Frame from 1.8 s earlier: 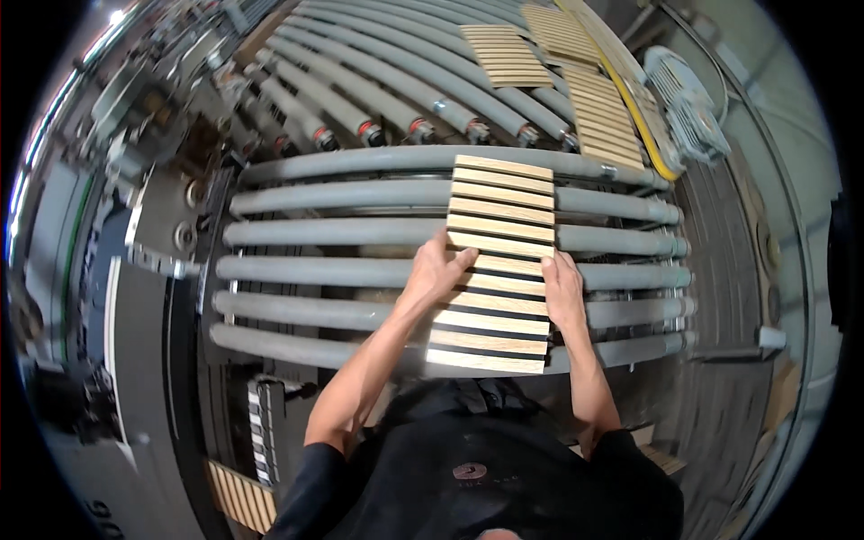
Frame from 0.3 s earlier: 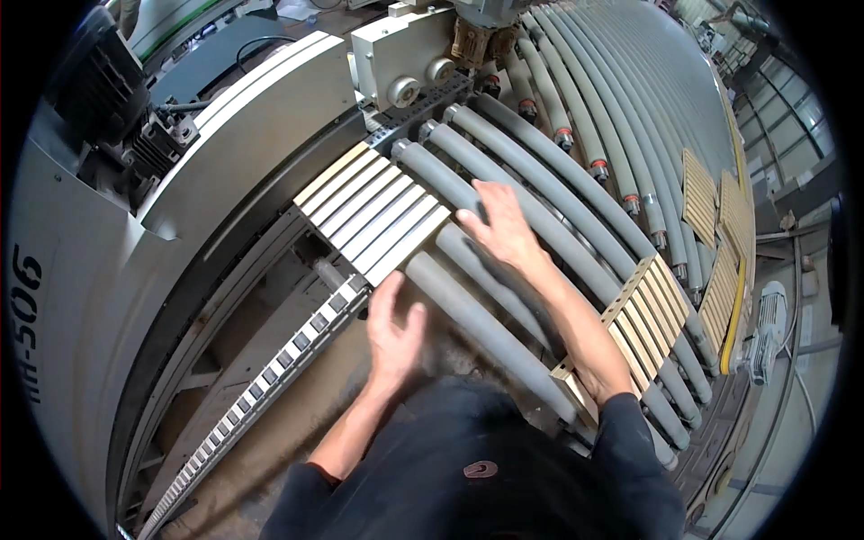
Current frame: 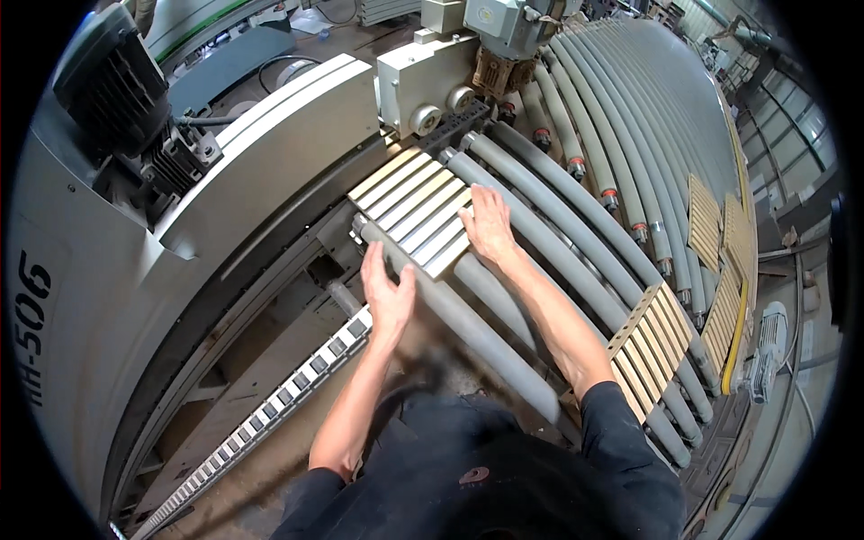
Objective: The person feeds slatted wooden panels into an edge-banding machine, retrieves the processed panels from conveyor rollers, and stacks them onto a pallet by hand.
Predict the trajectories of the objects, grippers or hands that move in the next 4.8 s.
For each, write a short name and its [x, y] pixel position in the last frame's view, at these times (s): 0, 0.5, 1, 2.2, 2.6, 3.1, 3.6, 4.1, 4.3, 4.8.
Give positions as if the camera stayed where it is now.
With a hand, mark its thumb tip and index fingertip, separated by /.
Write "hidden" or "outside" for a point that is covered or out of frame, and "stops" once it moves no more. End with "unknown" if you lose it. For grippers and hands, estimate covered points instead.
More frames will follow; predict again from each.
stack of slatted wooden panels: [648, 351] [648, 351] [648, 351] [648, 351] [648, 351] [639, 295] [615, 360] [617, 337] [611, 337] [614, 347]
slatted wooden panel with black back: [416, 209] [475, 173] [506, 230] [595, 359] [620, 374] [628, 384] [639, 403] [651, 398] [645, 402] outside
left hand: [409, 267]/[380, 243] [451, 224]/[425, 201] [468, 264]/[470, 253] [549, 392]/[528, 373] [570, 419]/[546, 408] [587, 430]/[561, 419] [562, 437]/[544, 406] [585, 425]/[553, 371] [578, 421]/[555, 376] [594, 473]/[534, 460]
right hand: [462, 213]/[475, 186] [489, 201]/[506, 187] [531, 273]/[528, 292] [626, 403]/[600, 404] [681, 343]/[681, 326] [668, 330]/[656, 300] [670, 378]/[690, 334] [673, 368]/[681, 334] [666, 355]/[675, 323] [675, 364]/[672, 331]

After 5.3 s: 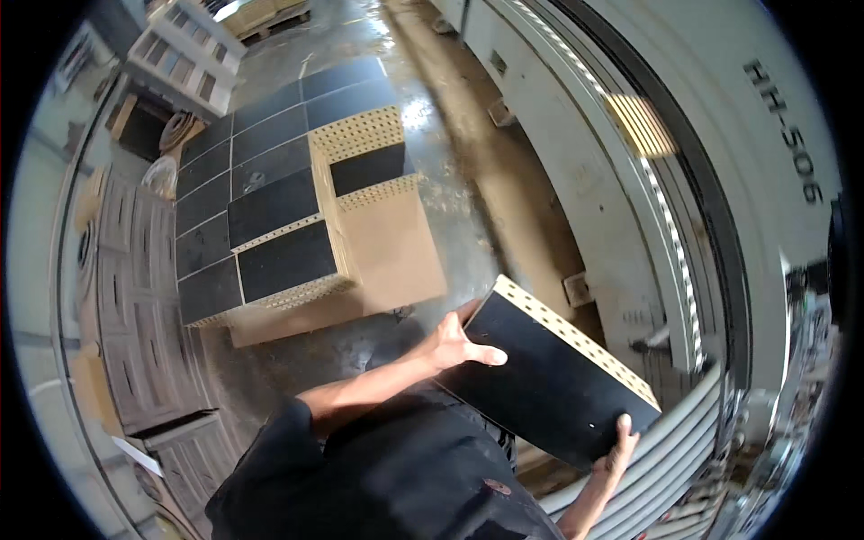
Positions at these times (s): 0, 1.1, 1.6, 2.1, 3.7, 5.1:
stack of slatted wooden panels: [581, 337] [382, 152] hidden hidden hidden hidden
slatted wooden panel with black back: [547, 385] [395, 177] [382, 185] [369, 180] hidden hidden
slatted wooden panel with black back: [640, 124] hidden hidden hidden [719, 430] [727, 453]
left hand: [502, 358]/[500, 304] [367, 176]/[357, 184] [377, 197]/[368, 210] [379, 183]/[376, 191] [679, 383]/[689, 369] [675, 381]/[697, 402]
right hand: [622, 418]/[630, 402] [430, 152]/[435, 163] [420, 151]/[427, 157] [404, 155]/[408, 164] [684, 454]/[680, 467] [717, 459]/[730, 443]

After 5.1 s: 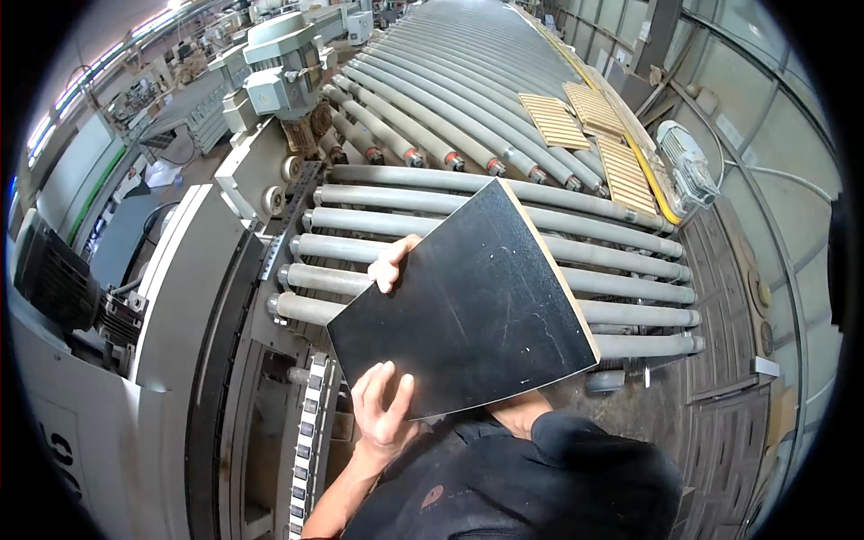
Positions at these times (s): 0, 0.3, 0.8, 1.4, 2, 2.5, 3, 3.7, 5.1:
slatted wooden panel with black back: [466, 308] [487, 301] [499, 266] [507, 256] stops
left hand: [411, 406]/[412, 376] [424, 401]/[421, 369] [476, 286]/[466, 274] [480, 262]/[466, 248] [428, 300]/[424, 292] [427, 306]/[425, 298] [428, 307]/[426, 298] [425, 306]/[424, 297] [435, 302]/[432, 295]
right hand: [430, 258]/[393, 257] [461, 252]/[433, 244] [525, 244]/[528, 242] [549, 237]/[551, 236] [538, 238]/[541, 216] [519, 252]/[520, 228] [521, 253]/[524, 231] stops

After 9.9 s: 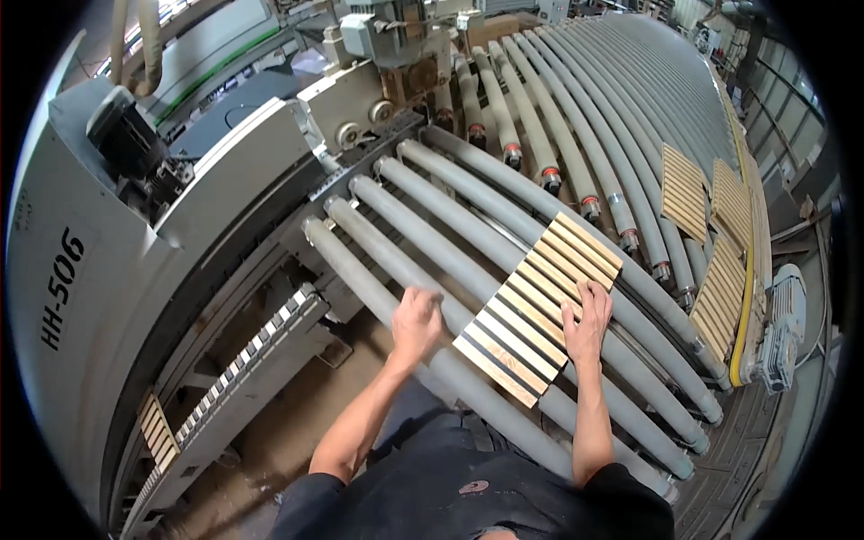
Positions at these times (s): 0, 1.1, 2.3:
slatted wooden panel with black back: [541, 308] [559, 303] [534, 302]
left hand: [434, 303]/[439, 295] [424, 328]/[421, 312] [268, 323]/[245, 318]
right hand: [568, 307]/[582, 285] [587, 295]/[599, 275] [388, 272]/[390, 243]

